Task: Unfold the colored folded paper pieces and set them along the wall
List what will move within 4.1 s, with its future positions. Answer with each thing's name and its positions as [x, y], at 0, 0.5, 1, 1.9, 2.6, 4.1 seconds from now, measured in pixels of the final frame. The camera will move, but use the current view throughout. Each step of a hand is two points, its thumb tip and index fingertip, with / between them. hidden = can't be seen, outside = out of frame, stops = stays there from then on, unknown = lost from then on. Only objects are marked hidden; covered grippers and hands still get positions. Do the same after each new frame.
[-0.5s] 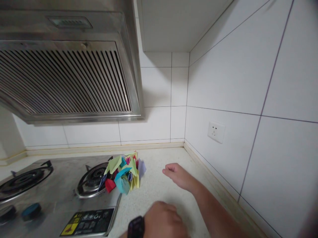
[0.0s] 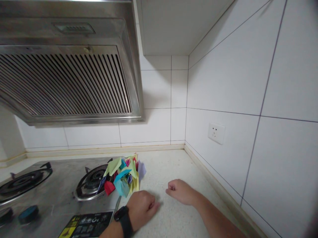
light green paper airplane: [133, 168] [133, 168] [132, 166] [149, 166] [167, 202] [163, 184]
left hand: [157, 203]/[150, 209] [150, 188]/[152, 183] [137, 175]/[138, 171] [142, 179]/[144, 176] [155, 207]/[158, 195] [153, 193]/[154, 182]
right hand: [167, 189]/[173, 193] [168, 184]/[175, 188] [168, 184]/[174, 188] [169, 183]/[175, 188] [169, 182]/[173, 187] [172, 180]/[168, 180]

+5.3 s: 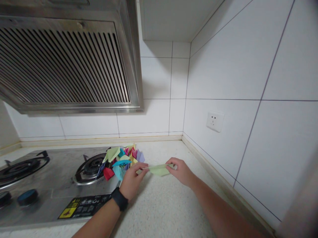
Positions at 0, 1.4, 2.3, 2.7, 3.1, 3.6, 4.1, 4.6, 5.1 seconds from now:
light green paper airplane: [160, 170] [161, 165] [156, 170] [153, 169] [155, 169] [152, 171] [158, 181] [190, 176] [196, 181]
left hand: [148, 168]/[149, 169] [146, 164]/[146, 166] [152, 172]/[152, 175] [149, 170]/[147, 174] [148, 171]/[148, 170] [148, 171]/[149, 170] [152, 177]/[155, 176] [154, 181]/[152, 186] [156, 188]/[152, 191]
right hand: [167, 167]/[166, 167] [168, 165]/[169, 163] [166, 166]/[164, 163] [161, 175]/[160, 168] [165, 165]/[163, 166] [161, 171]/[160, 171] [161, 173]/[157, 172] [193, 169]/[191, 170] [200, 176]/[197, 173]

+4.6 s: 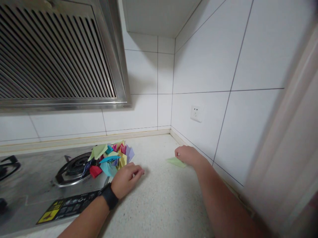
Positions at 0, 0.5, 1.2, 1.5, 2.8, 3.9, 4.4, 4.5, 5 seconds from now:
light green paper airplane: [176, 162] [181, 167] [174, 163] stops
bright blue folded paper boat: [109, 159] [109, 159] [111, 158] [112, 157] [143, 162] [147, 162] [146, 167] [146, 166] [147, 169]
left hand: [143, 170]/[141, 176] [145, 177]/[142, 180] [117, 151]/[118, 151] [112, 160]/[114, 155] [143, 162]/[141, 162] [142, 171]/[141, 169] [144, 171]/[141, 172] [145, 172]/[142, 173] [145, 173]/[144, 177]
right hand: [179, 156]/[178, 158] [185, 162]/[183, 160] [165, 153]/[170, 155] [163, 154]/[168, 157] [145, 170]/[144, 164] [148, 161]/[148, 163] [147, 164]/[147, 168] [146, 165]/[147, 170] [147, 168]/[148, 172]

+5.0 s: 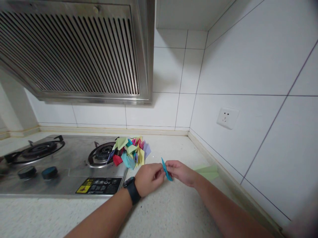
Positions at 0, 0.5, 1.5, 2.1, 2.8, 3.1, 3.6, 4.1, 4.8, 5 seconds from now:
light green paper airplane: [208, 173] [208, 173] [208, 173] [208, 173] [208, 173] [208, 173] [208, 173] [192, 169] [203, 180] [206, 181]
bright blue folded paper boat: [166, 171] [163, 171] [165, 165] [165, 168] [165, 169] [165, 170] [164, 168] stops
left hand: [163, 174]/[162, 178] [161, 169]/[159, 171] [164, 173]/[162, 166] [163, 174]/[164, 173] [164, 177]/[163, 175] [165, 178]/[162, 177] [165, 172]/[161, 174] [163, 168]/[159, 171] [163, 168]/[160, 169] [164, 168]/[161, 169]
right hand: [166, 169]/[166, 173] [164, 168]/[165, 172] [167, 162]/[167, 167] [166, 166]/[168, 169] [165, 167]/[167, 171] [165, 168]/[167, 171] [165, 167]/[166, 170] [195, 163]/[192, 162] [206, 175]/[200, 173] [188, 168]/[186, 164]

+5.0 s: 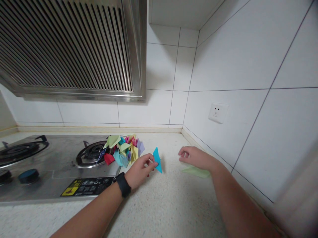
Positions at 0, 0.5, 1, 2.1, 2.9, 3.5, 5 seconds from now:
left hand: [158, 163]/[155, 164] [160, 167]/[157, 168] [159, 168]/[155, 171] [158, 165]/[154, 169] [158, 166]/[155, 170] [156, 169]/[158, 163] [151, 154]/[150, 158]
right hand: [182, 161]/[180, 158] [159, 164]/[160, 168] [159, 166]/[160, 170] [159, 164]/[161, 169] [160, 165]/[161, 170] [161, 158]/[165, 164] [160, 162]/[160, 161]

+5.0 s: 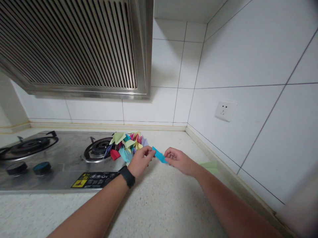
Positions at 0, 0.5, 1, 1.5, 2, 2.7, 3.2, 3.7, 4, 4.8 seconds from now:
bright blue folded paper boat: [160, 155] [159, 154] [160, 153] [171, 142] [195, 145] [198, 146] stops
left hand: [156, 151]/[155, 155] [153, 148]/[153, 154] [153, 148]/[151, 156] [154, 150]/[156, 155] [159, 161]/[159, 166] [161, 169]/[160, 175] [162, 171]/[159, 176] [162, 172]/[158, 177] [162, 172]/[158, 177] [161, 172]/[159, 175]
right hand: [165, 159]/[165, 158] [169, 159]/[167, 158] [170, 155]/[168, 155] [181, 147]/[177, 146] [196, 150]/[197, 148] [198, 152]/[201, 152] [197, 153]/[201, 153] [197, 152]/[201, 153] [197, 152]/[201, 153] [164, 171]/[161, 172]

